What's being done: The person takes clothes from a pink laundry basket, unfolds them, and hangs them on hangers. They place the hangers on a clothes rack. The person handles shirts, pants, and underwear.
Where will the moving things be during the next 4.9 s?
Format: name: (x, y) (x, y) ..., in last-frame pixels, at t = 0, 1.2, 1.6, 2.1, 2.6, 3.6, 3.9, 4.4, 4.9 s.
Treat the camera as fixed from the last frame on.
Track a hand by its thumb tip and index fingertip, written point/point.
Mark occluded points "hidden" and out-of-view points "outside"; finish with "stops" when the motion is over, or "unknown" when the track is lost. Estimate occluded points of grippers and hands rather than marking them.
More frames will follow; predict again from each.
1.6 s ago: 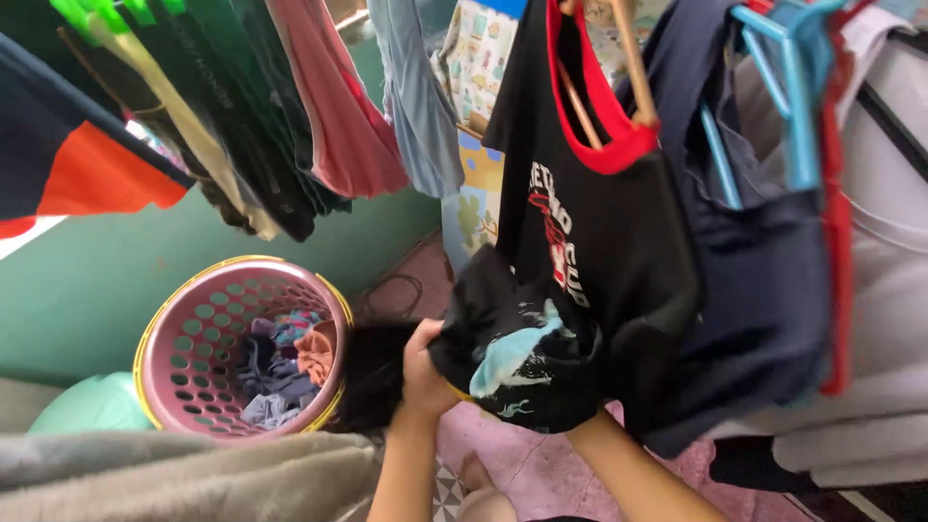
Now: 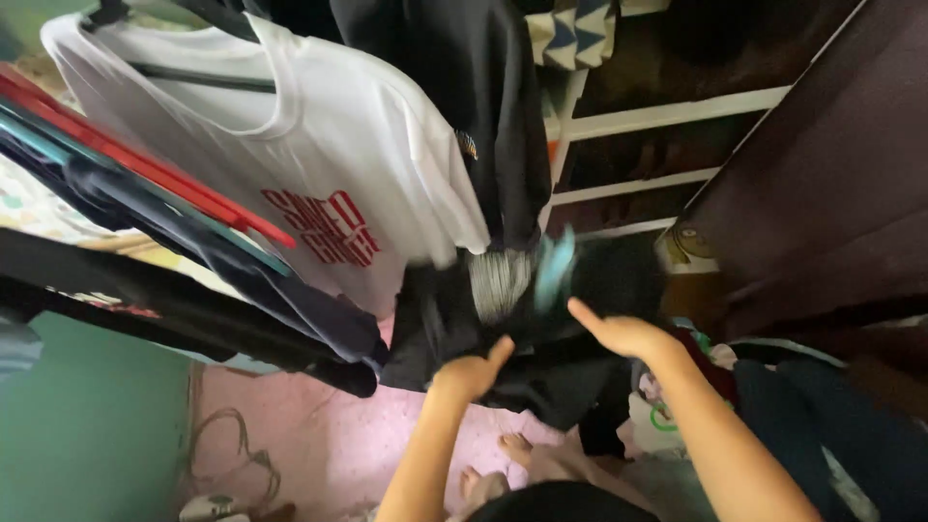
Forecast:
black printed T-shirt: (529, 326) (625, 300) (571, 316) (582, 287) (595, 291) (364, 433) (347, 443) (382, 438) (370, 426)
light blue plastic hanger: (188, 207) (188, 207) (188, 207) (188, 207) (188, 207) (188, 207) outside outside (327, 231)
left hand: (508, 334)/(481, 374) (640, 189)/(635, 210) (654, 188)/(646, 179) (473, 225)/(488, 213) (583, 240)/(597, 230) (352, 348)/(364, 346) (311, 353)/(335, 336) (340, 341)/(347, 319) (343, 330)/(348, 336)
right hand: (573, 291)/(608, 339) (692, 250)/(687, 251) (589, 269)/(578, 264) (732, 194)/(684, 179) (666, 228)/(626, 199) (151, 206)/(108, 151) (142, 197)/(108, 174) (186, 130)/(175, 113) (382, 291)/(385, 272)

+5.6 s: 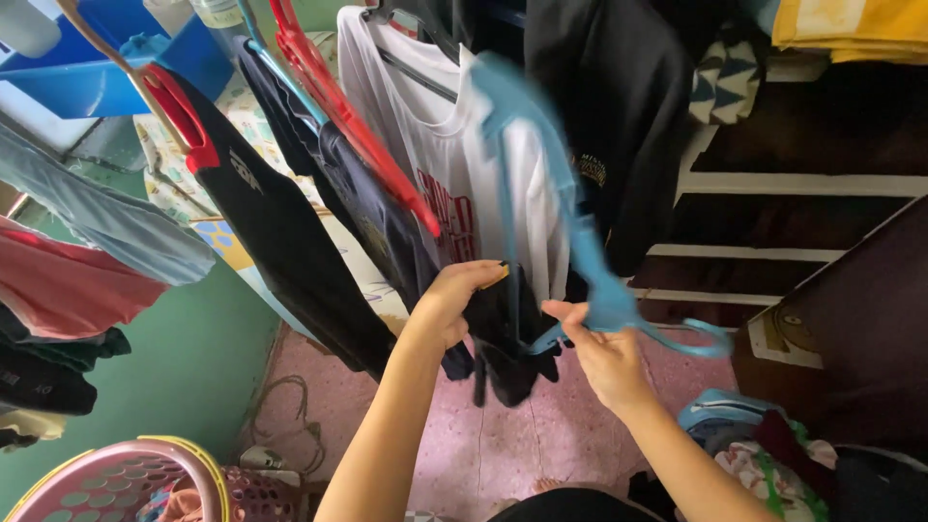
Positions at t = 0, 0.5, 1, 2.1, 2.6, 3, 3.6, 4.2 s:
black printed T-shirt: (508, 341) (536, 357) (571, 359) (608, 368) (622, 364) (606, 375) (555, 360) (555, 331)
light blue plastic hanger: (580, 246) (588, 304) (646, 280) (673, 298) (623, 266) (596, 255) (545, 237) (452, 151)
left hand: (508, 263)/(510, 263) (481, 230)/(491, 233) (455, 232)/(463, 223) (555, 296)/(547, 276) (605, 276)/(602, 244) (580, 262)/(582, 226) (533, 252)/(535, 224) (461, 213)/(420, 175)
right hand: (569, 321)/(567, 320) (601, 339)/(597, 333) (666, 308)/(696, 322) (698, 321)/(700, 292) (733, 324)/(697, 327) (662, 343)/(642, 329) (715, 295)/(733, 309) (493, 200)/(484, 199)

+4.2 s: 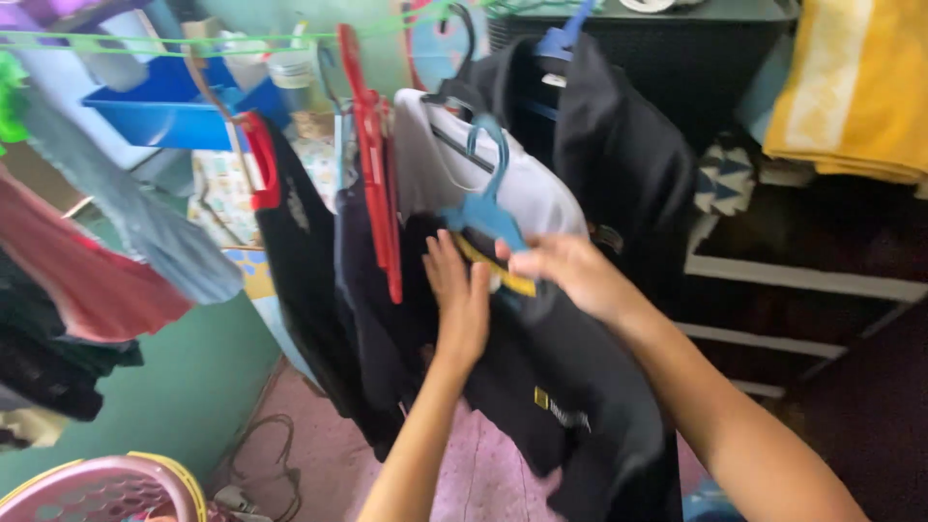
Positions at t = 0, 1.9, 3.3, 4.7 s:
black printed T-shirt: (558, 384) (473, 255) hidden hidden
light blue plastic hanger: (483, 215) (430, 121) hidden hidden
peach bra: hidden (155, 521) outside outside
left hand: (481, 269)/(449, 232) (447, 327)/(449, 300) outside outside
right hand: (514, 259)/(505, 258) (471, 291)/(460, 277) outside outside

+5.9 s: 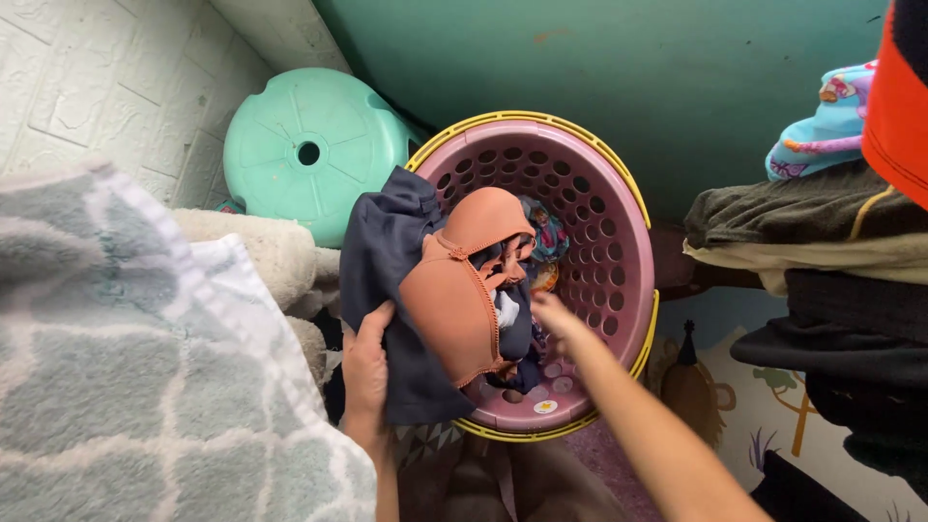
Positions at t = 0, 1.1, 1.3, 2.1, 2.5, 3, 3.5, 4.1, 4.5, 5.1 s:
dark navy shorts: (394, 297) (465, 311) (462, 334) (445, 394) (579, 377) outside outside outside outside outside
peach bra: (461, 283) (531, 254) stops
dark purple patterned underwear: (542, 336) (622, 339) (669, 346) (586, 284) hidden hidden hidden hidden hidden hidden
left hand: (393, 292)/(384, 305) (424, 315)/(437, 328) (427, 344)/(403, 375) (408, 378)/(432, 374) (607, 432)/(575, 326) outside outside outside outside outside
right hand: (526, 292)/(527, 305) (630, 353)/(615, 321) (673, 366)/(675, 350) (581, 322)/(572, 305) (674, 353)/(649, 303) outside outside outside outside unknown

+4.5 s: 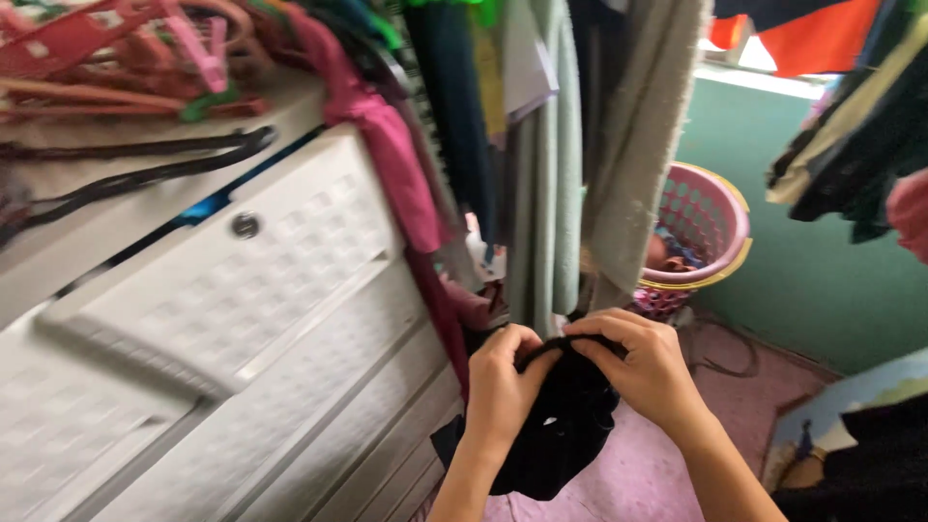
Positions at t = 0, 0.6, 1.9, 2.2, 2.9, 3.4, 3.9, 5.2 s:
dark navy shorts: (551, 421) (442, 450) (521, 364) (535, 358) (512, 358) (409, 324) (394, 330) (389, 344)
left hand: (558, 353)/(542, 349) (418, 369)/(418, 346) (507, 305)/(512, 270) (525, 310)/(526, 276) (502, 316)/(496, 275) (396, 222)/(386, 201) (371, 231)/(365, 198) (375, 242)/(375, 215)
right hand: (576, 342)/(564, 329) (436, 352)/(427, 341) (513, 307)/(508, 289) (528, 303)/(528, 293) (497, 313)/(497, 303) (299, 63)/(300, 60) (295, 30)/(292, 26) outside/(300, 3)

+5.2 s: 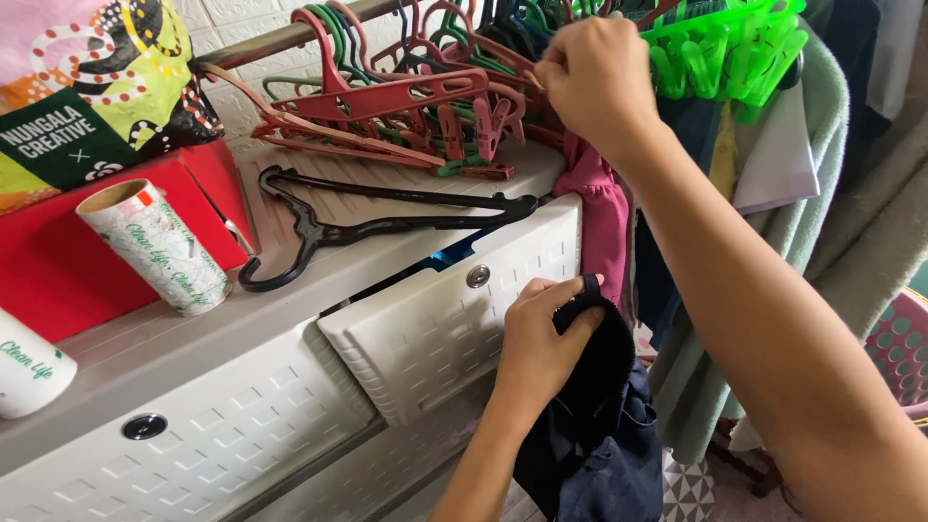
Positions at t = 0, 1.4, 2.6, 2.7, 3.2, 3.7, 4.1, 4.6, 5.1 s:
dark navy shorts: (594, 421) outside outside outside (753, 452) (768, 500) (722, 471) (786, 500) (848, 496)
dusty pink plastic hanger: (500, 65) (746, 445) (758, 512) (788, 499) (857, 481) (865, 463) (857, 434) (787, 433) (847, 414)
left hand: (597, 311)/(595, 282) (720, 417)/(750, 408) (715, 476)/(745, 445) (693, 455)/(710, 432) (685, 440)/(713, 428) (764, 457)/(752, 436) (774, 431)/(756, 436) (728, 422)/(719, 415) (735, 394)/(752, 376)
right hand: (553, 65)/(558, 81) (806, 479)/(800, 497) (815, 498)/(814, 513) (849, 498)/(847, 506) (911, 490)/(918, 487) (885, 457)/(892, 452) (734, 518)/(743, 489) outside outside

